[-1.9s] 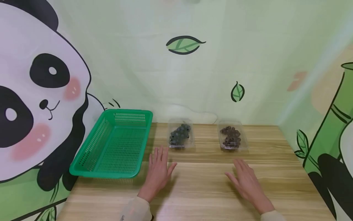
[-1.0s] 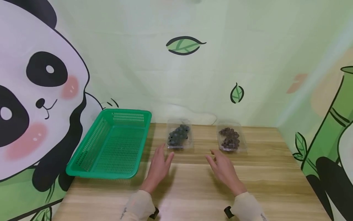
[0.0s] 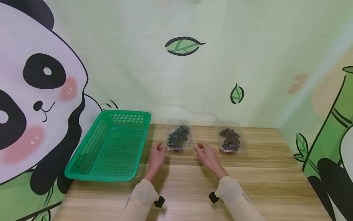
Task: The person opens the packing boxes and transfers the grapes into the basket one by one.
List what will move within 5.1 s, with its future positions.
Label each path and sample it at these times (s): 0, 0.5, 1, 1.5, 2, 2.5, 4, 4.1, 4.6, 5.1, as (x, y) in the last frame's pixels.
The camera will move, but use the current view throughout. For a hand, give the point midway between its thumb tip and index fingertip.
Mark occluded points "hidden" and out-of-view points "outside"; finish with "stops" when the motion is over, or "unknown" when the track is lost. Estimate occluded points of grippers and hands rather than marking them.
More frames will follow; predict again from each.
clear plastic clamshell box of black grapes: (179, 136) (179, 136) (179, 136) (179, 137) (180, 138) (182, 141) (184, 153) (184, 154) (186, 161) (186, 167)
left hand: (163, 141) (163, 143) (165, 142) (166, 143) (168, 144) (169, 148) (170, 162) (170, 163) (171, 168) (171, 174)
right hand: (192, 142) (190, 140) (189, 140) (188, 142) (189, 146) (191, 150) (193, 163) (194, 164) (194, 171) (195, 177)

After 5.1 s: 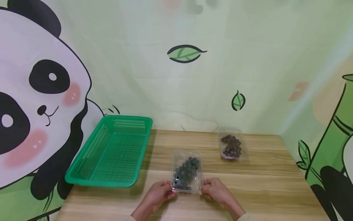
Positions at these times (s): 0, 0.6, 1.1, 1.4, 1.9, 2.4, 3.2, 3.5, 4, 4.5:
clear plastic clamshell box of black grapes: (187, 173) (187, 178) (187, 178) (187, 179) (188, 180) (189, 180) (190, 181) stops
left hand: (172, 180) (172, 187) (171, 188) (171, 187) (170, 185) (170, 183) (168, 180) (168, 179) stops
right hand: (196, 183) (196, 189) (196, 189) (196, 192) (195, 195) (193, 197) (192, 196) (200, 186) (208, 173) (209, 169)

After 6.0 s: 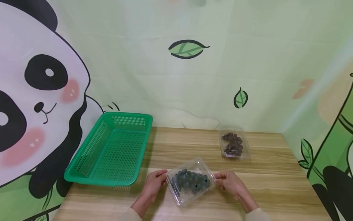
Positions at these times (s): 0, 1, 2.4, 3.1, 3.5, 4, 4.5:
left hand: (166, 168) (169, 167) (172, 163) (170, 165) (169, 170) (167, 181) (170, 184)
right hand: (208, 175) (209, 181) (209, 190) stops

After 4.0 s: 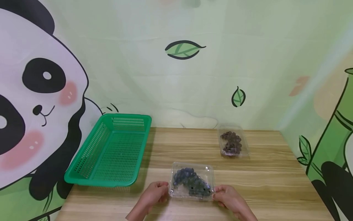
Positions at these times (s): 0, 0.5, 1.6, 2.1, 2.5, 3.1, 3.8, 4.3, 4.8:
right hand: (207, 188) (208, 188) (209, 184) (204, 179) (196, 178) (180, 179) (171, 181) (170, 182) (170, 184)

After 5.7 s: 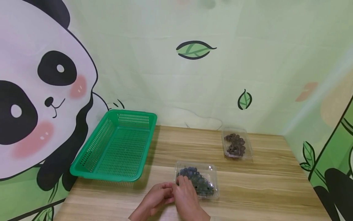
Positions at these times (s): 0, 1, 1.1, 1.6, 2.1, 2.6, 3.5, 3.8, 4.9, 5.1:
right hand: (174, 182) (174, 183) (175, 183) (175, 183) (175, 182) (175, 179) (171, 176) (179, 170) (191, 173) (195, 174)

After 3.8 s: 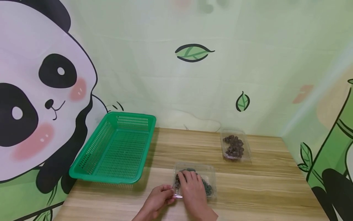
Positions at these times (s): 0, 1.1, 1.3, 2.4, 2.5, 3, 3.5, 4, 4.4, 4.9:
clear plastic clamshell box of black grapes: (195, 182) (193, 181) (193, 180) (192, 180) (190, 180) (191, 181) (191, 181) (191, 180) (191, 178) (191, 176)
right hand: (179, 171) (191, 175) (194, 176) (201, 177) (203, 176) (204, 176) (205, 169) (207, 160) (206, 156) (205, 152)

